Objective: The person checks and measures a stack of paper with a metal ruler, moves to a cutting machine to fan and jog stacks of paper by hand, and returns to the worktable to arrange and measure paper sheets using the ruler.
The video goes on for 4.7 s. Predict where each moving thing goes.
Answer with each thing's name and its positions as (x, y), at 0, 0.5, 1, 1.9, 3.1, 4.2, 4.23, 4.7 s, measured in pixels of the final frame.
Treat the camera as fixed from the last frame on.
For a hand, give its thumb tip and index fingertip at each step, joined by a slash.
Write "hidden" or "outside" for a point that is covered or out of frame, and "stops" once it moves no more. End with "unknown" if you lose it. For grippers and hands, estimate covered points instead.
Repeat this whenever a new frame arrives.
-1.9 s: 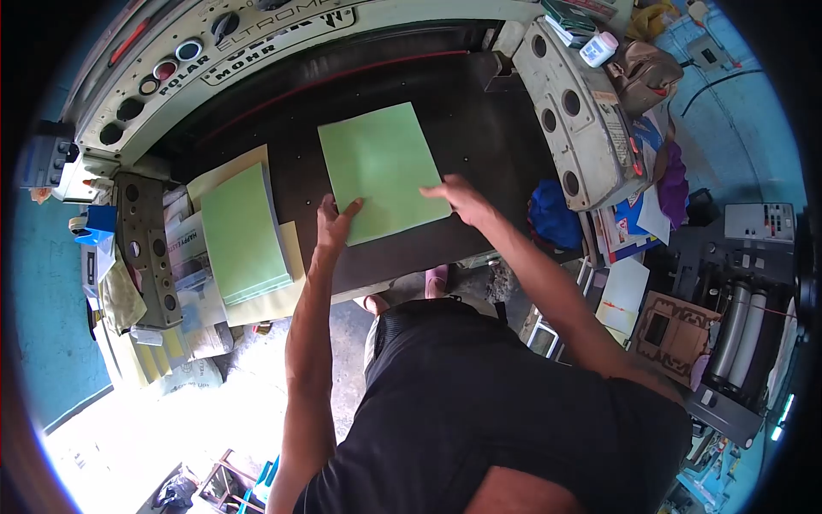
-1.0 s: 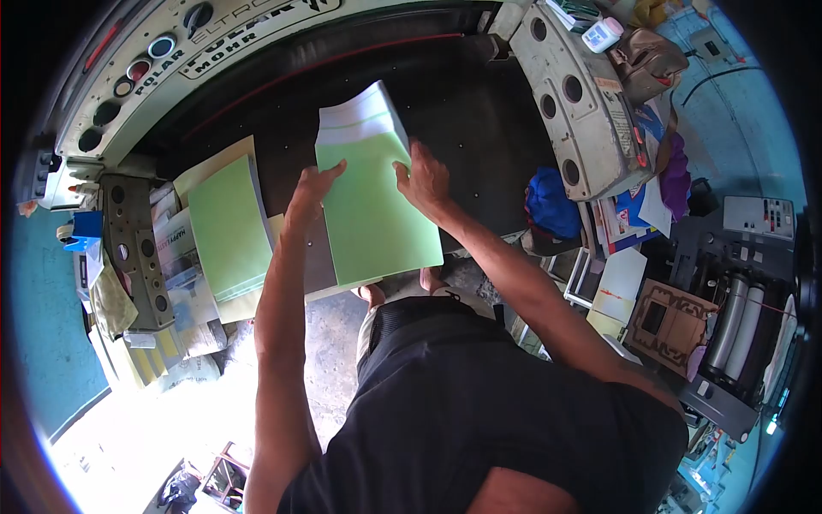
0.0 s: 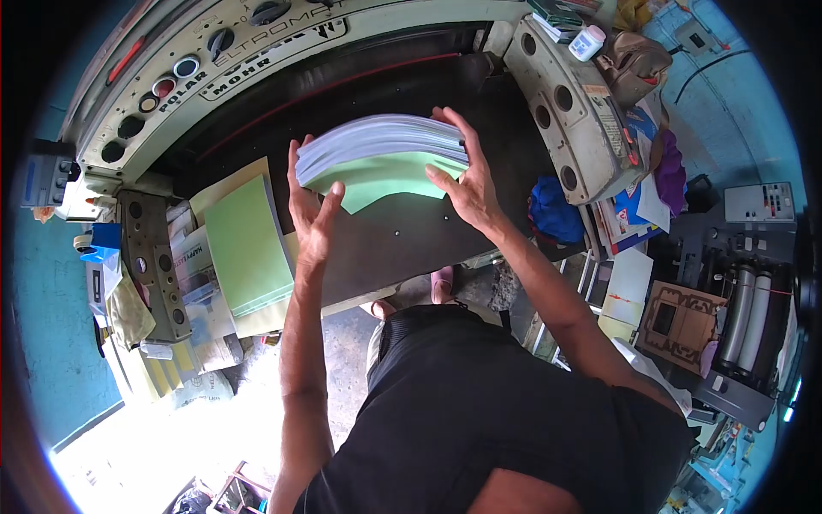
stack of green paper: (381, 159) (387, 160) (388, 163) (392, 181) (383, 171) (385, 166) (385, 166) (389, 159)
left hand: (338, 175)/(303, 143) (358, 175)/(311, 139) (363, 176)/(343, 160) (370, 189)/(359, 182) (346, 158)/(342, 160) (359, 186)/(332, 167) (360, 187)/(336, 169) (358, 173)/(343, 161)
right hand: (431, 162)/(449, 112) (431, 146)/(447, 115) (421, 167)/(433, 137) (413, 168)/(421, 170) (421, 148)/(424, 140) (419, 160)/(432, 129) (417, 160)/(430, 130) (420, 163)/(423, 135)

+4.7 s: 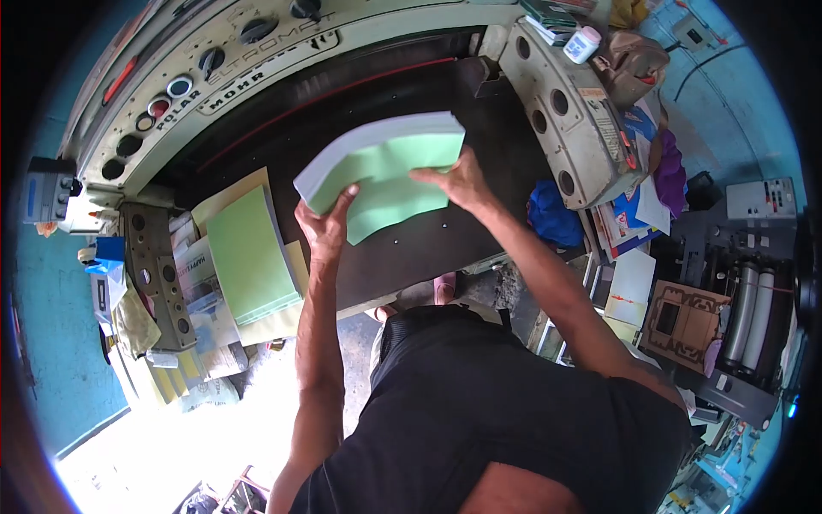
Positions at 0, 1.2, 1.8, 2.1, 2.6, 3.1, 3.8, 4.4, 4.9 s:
stack of green paper: (384, 171) (400, 197) (387, 158) (389, 181) (391, 183) (347, 157) stops
left hand: (353, 186)/(339, 175) (362, 197)/(349, 196) (335, 193)/(317, 179) (346, 203)/(327, 194) (353, 206)/(339, 195) (312, 167)/(302, 164) (276, 319)/(276, 315) (252, 313)/(262, 306) (235, 319)/(260, 307)
right hand: (414, 174)/(418, 146) (433, 170)/(439, 164) (448, 160)/(456, 140) (444, 178)/(455, 154) (434, 190)/(438, 168) (374, 146)/(376, 141) (355, 152)/(368, 124) (289, 292)/(295, 282) (288, 290)/(296, 284)

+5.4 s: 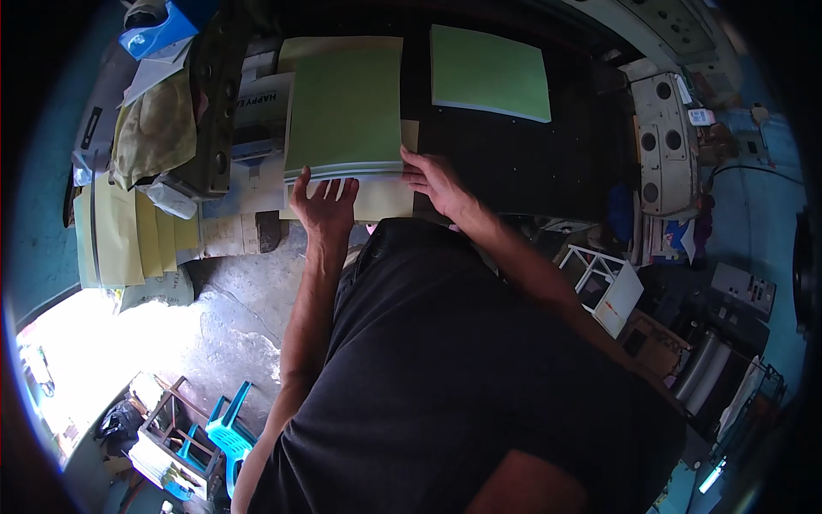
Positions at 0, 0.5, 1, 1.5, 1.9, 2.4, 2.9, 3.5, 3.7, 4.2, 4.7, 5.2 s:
stack of green paper: (344, 114) (345, 115) (343, 117) (347, 131) (400, 183) (531, 194) (531, 186) (543, 162) (554, 166) (539, 175) (516, 189) (518, 209)
left hand: (307, 170)/(330, 174) (311, 172)/(330, 178) (311, 159)/(333, 150) (322, 177)/(307, 165) (361, 228)/(357, 198) (517, 186)/(497, 174) (518, 175)/(502, 169) (523, 180)/(513, 149) (539, 175)/(526, 140) (519, 195)/(507, 167) (498, 190)/(492, 184) (497, 183)/(495, 184)
right hand: (403, 150)/(400, 163) (393, 149)/(394, 158) (385, 147)/(386, 149) (451, 107)/(395, 121) (514, 132)/(477, 142) (570, 201)/(579, 186) (577, 185)/(581, 186) (603, 188)/(615, 168) (609, 188)/(617, 178) (584, 200)/(595, 179) (562, 218)/(571, 202) (568, 215)/(577, 204)

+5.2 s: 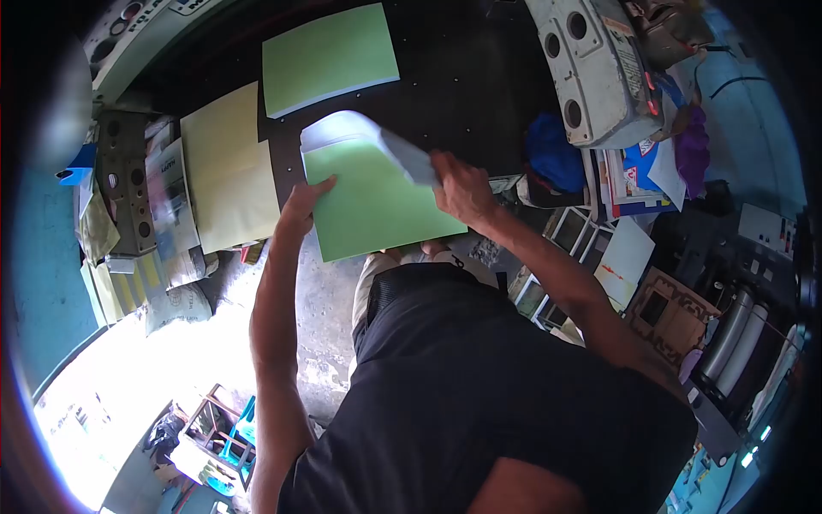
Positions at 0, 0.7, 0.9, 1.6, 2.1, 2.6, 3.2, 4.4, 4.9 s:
stack of green paper: (378, 190) (395, 184) (388, 179) (368, 148) (369, 155) (359, 158) (431, 80) (456, 133) (452, 148)
left hand: (329, 175)/(340, 172) (345, 170)/(334, 182) (339, 164)/(326, 172) (313, 168)/(298, 152) (321, 164)/(298, 144) (321, 169)/(300, 155) outside (427, 125)/(415, 121) (436, 110)/(418, 111)
right hand: (430, 181)/(440, 163) (422, 143)/(440, 143) (415, 139)/(435, 138) (433, 151)/(446, 123) (442, 159)/(423, 132) (453, 156)/(418, 135) (500, 157)/(512, 124) (481, 160)/(508, 149) (488, 133)/(504, 134)

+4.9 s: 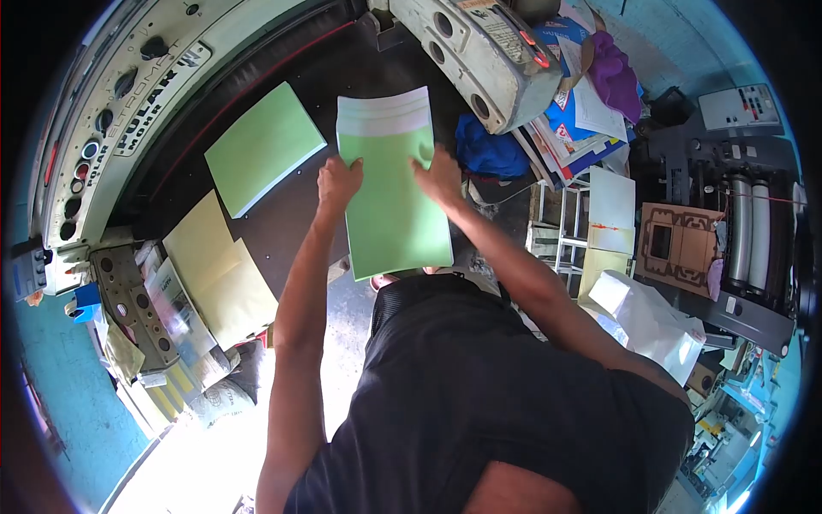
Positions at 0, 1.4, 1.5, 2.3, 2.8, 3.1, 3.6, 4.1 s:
stack of green paper: (392, 186) (372, 157) (373, 153) (371, 166) (310, 170) (338, 221) (355, 219) (354, 219)
left hand: (364, 159)/(352, 165) (347, 177)/(321, 156) (346, 173)/(321, 154) (345, 191)/(325, 174) (300, 209)/(295, 203) (317, 243)/(324, 241) (318, 235)/(307, 233) (305, 226)/(304, 222)
right hand: (416, 159)/(432, 153) (413, 155)/(421, 101) (412, 149)/(423, 107) (402, 172)/(410, 135) (437, 166)/(420, 111) (382, 224)/(381, 210) (379, 190)/(381, 182) (377, 175)/(382, 167)

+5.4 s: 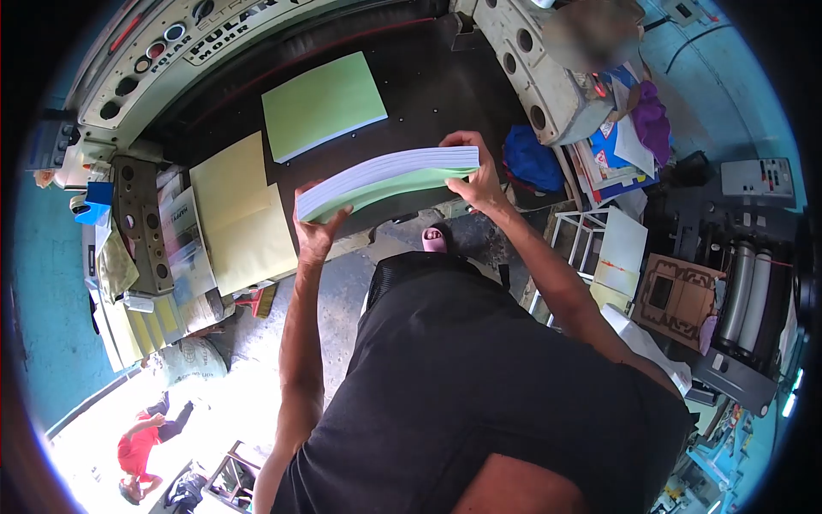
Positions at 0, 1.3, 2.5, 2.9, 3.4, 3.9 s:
stack of green paper: (388, 179) (381, 170) (313, 103) stops
left hand: (346, 205)/(322, 190) (346, 192)/(331, 183) (283, 113)/(281, 116) (286, 111)/(282, 114) (288, 111)/(282, 116) (287, 114)/(273, 129)
right hand: (449, 179)/(450, 147) (444, 171)/(437, 158) (345, 83)/(353, 83) (347, 82)/(355, 82) (358, 87)/(376, 82) (355, 84)/(365, 89)

